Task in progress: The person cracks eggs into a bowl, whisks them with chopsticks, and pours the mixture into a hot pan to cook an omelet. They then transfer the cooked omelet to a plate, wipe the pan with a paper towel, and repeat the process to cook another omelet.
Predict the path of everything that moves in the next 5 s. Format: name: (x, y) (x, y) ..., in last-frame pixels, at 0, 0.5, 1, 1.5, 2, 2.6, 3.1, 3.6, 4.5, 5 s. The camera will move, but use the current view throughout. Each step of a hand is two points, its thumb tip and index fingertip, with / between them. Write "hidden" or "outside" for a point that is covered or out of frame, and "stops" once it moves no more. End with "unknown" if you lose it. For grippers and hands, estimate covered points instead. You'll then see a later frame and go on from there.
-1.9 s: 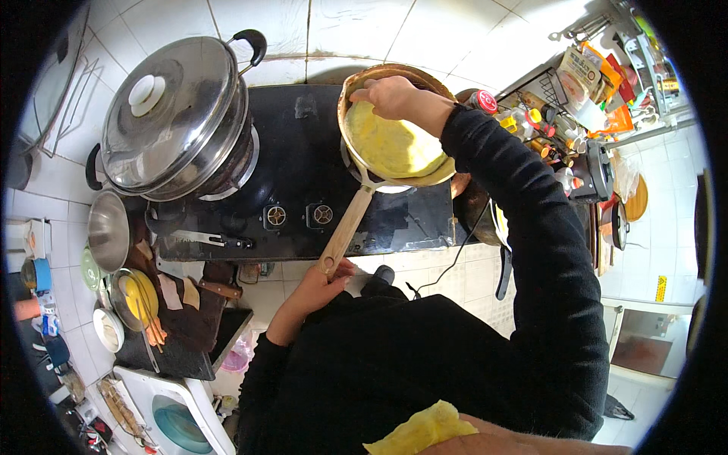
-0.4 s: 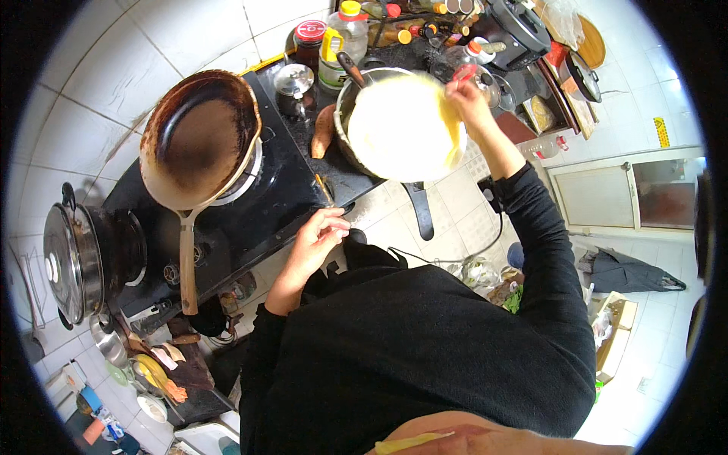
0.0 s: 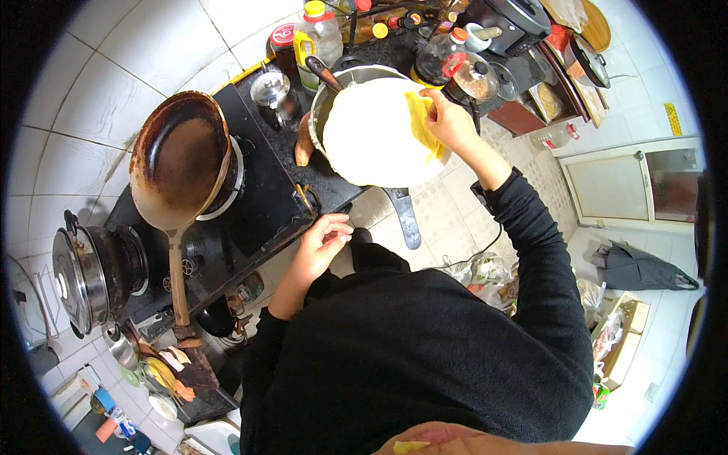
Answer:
pale yellowish slice of pork rind: (180, 355) (180, 355) (180, 355) (180, 355) (180, 355) (180, 355) (187, 343) (176, 370) (174, 165) (146, 216)
left hand: (344, 236)/(346, 219) (343, 241)/(345, 225) (324, 264)/(324, 250) (233, 340)/(228, 330) (216, 395)/(212, 389) (207, 393)/(206, 386) (208, 380)/(206, 373) (210, 363)/(209, 356) (208, 306)/(210, 297) (202, 304)/(205, 294)
right hand: (433, 117)/(427, 95) (445, 114)/(446, 92) (483, 120)/(488, 98) (262, 309)/(245, 298) (216, 348)/(204, 346) (192, 365)/(185, 364) (183, 337)/(182, 326) (173, 358)/(178, 356) (187, 139)/(191, 141) (155, 185)/(158, 184)

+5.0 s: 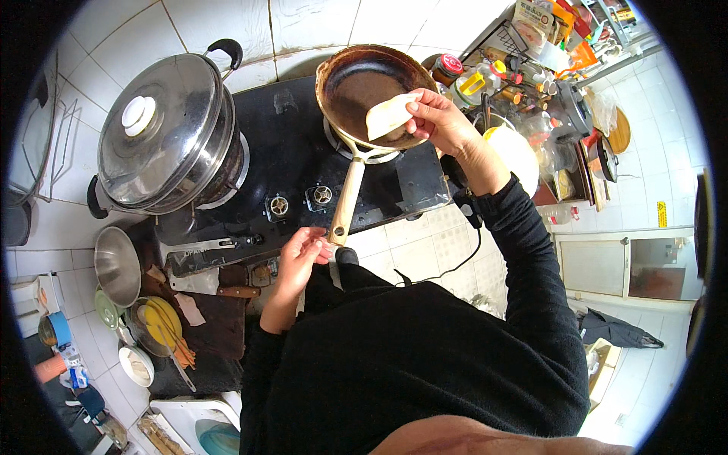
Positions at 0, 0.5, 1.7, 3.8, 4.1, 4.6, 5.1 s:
pale yellowish slice of pork rind: (390, 115) (394, 139) (380, 100) (401, 83) (359, 119) (366, 109) (338, 112)
left hand: (319, 240)/(325, 232) (317, 242)/(321, 233) (335, 219)/(344, 212) (355, 210)/(365, 194) stops
right hand: (412, 101)/(410, 102) (424, 120)/(416, 116) (399, 112)/(389, 112) (410, 103)/(405, 94) (378, 129)/(367, 131) (393, 119)/(379, 119) (358, 120)/(348, 123)

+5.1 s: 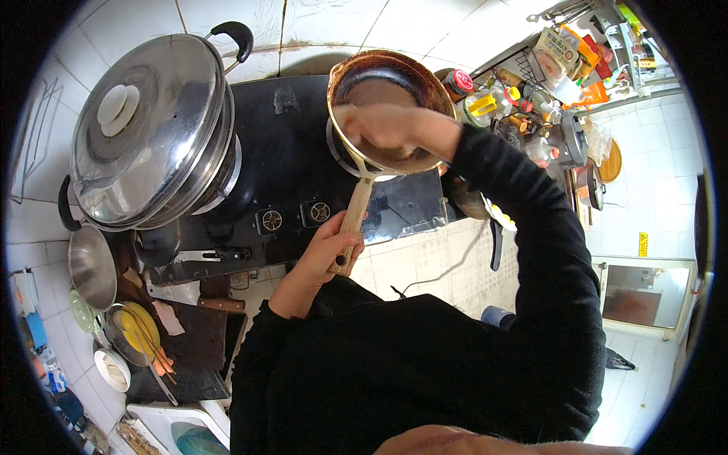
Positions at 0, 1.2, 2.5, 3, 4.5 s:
pale yellowish slice of pork rind: (345, 121) (399, 147) (411, 158) (412, 139) (170, 368)
small steel ladle: (152, 370) (152, 370) (152, 370) (152, 370) (132, 383)
left hand: (358, 236)/(367, 216) (360, 232)/(369, 212) (363, 221)/(369, 208) (329, 228)/(337, 220) (171, 387)/(161, 382)
right hand: (366, 132)/(354, 133) (411, 159)/(412, 157) (415, 168)/(408, 157) (430, 135)/(422, 130) (149, 330)/(148, 324)

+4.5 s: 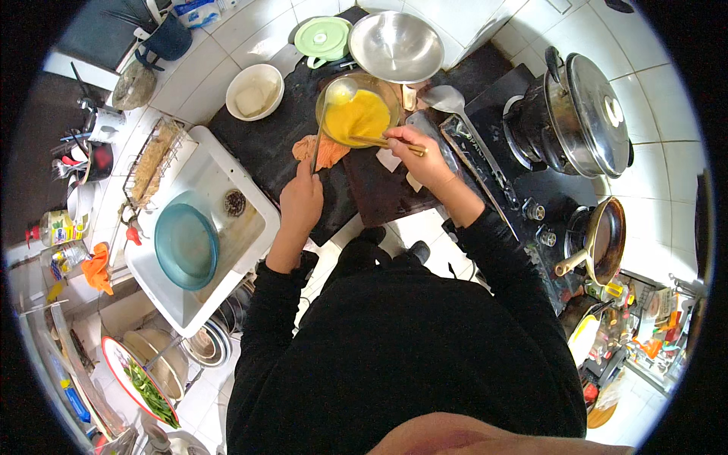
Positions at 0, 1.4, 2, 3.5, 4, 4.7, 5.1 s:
small steel ladle: (323, 123) (322, 129) (321, 129) (326, 125) (320, 133) (327, 126) (340, 128)
pair of wooden chopsticks: (388, 143) (394, 136) (403, 126) (394, 141) (384, 135) (392, 145) (404, 129)
left hand: (317, 176)/(310, 161) (318, 181)/(312, 165) (318, 181)/(312, 166) (321, 178)/(314, 163) (313, 179)/(308, 164) (316, 177)/(312, 161) (322, 170)/(328, 159)
right hand: (399, 134)/(397, 130) (403, 131)/(395, 127) (406, 128)/(396, 121) (403, 131)/(393, 130) (392, 132)/(380, 130) (400, 141)/(390, 135) (405, 134)/(397, 128)

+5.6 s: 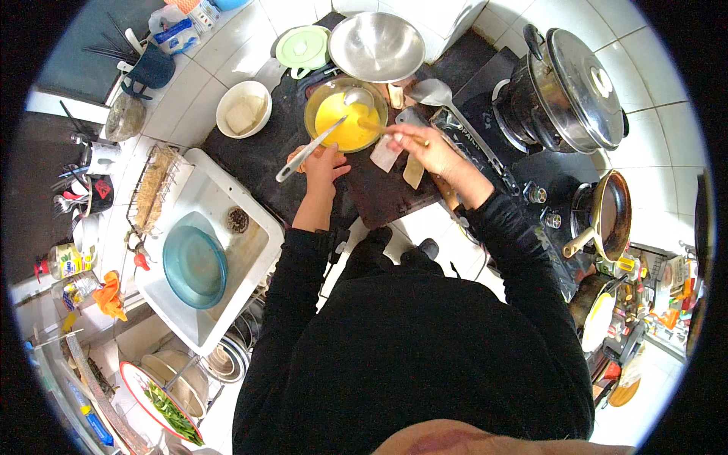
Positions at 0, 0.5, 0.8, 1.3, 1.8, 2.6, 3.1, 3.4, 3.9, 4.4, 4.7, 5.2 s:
glass bowl of beaten egg: (346, 115) (346, 115) (346, 115) (346, 115) (346, 115) (342, 116) (358, 125) (442, 156) (541, 189) (553, 172) stops
small steel ladle: (325, 133) (310, 127) (305, 127) (308, 129) (308, 134) (525, 158) stops
pair of wooden chopsticks: (392, 132) (394, 135) (379, 141) (373, 136) (389, 134) (393, 137) (430, 162) (518, 217) (598, 264) (603, 238) (601, 233) (602, 239)
left hand: (331, 145)/(320, 141) (291, 140)/(300, 148) (299, 148)/(304, 151) (309, 152)/(309, 153) (307, 153)/(308, 153) (328, 138)/(325, 139) (336, 140)/(339, 133) (417, 160)/(415, 148) (525, 191)/(526, 184) (542, 180)/(540, 172) (543, 178)/(540, 170) (543, 186)/(539, 176)
right hand: (399, 135)/(388, 131) (395, 141)/(388, 134) (383, 135)/(375, 131) (381, 130)/(371, 130) (397, 130)/(387, 131) (398, 144)/(388, 137) (427, 174)/(417, 161) (513, 234)/(508, 220) (594, 270)/(593, 265) (601, 242)/(600, 236) (599, 236)/(597, 231) (597, 247)/(596, 241)

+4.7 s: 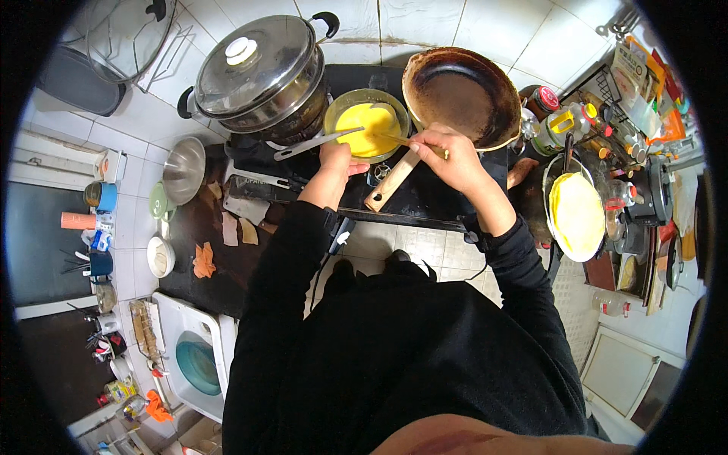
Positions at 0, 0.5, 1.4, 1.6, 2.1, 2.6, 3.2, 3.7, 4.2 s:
small steel ladle: (326, 138) (326, 138) (337, 136) (342, 151) (332, 149) (317, 139) (335, 146) (350, 170) (349, 159)
pair of wooden chopsticks: (411, 143) (417, 150) (443, 150) (461, 144) (460, 141) (401, 150) (381, 118) (348, 112) (341, 120)
left hand: (346, 146)/(350, 138) (356, 151)/(355, 144) (322, 161)/(321, 164) (326, 158)/(325, 167) (299, 143)/(307, 153) (284, 136)/(293, 145) (340, 168)/(333, 169) (370, 195)/(359, 187) (366, 189)/(355, 182)
right hand: (417, 147)/(418, 142) (423, 160)/(421, 154) (477, 170)/(463, 165) (498, 167)/(481, 160) (495, 163)/(479, 153) (404, 161)/(404, 156) (383, 145)/(374, 133) (343, 143)/(342, 134) (353, 125)/(346, 112)

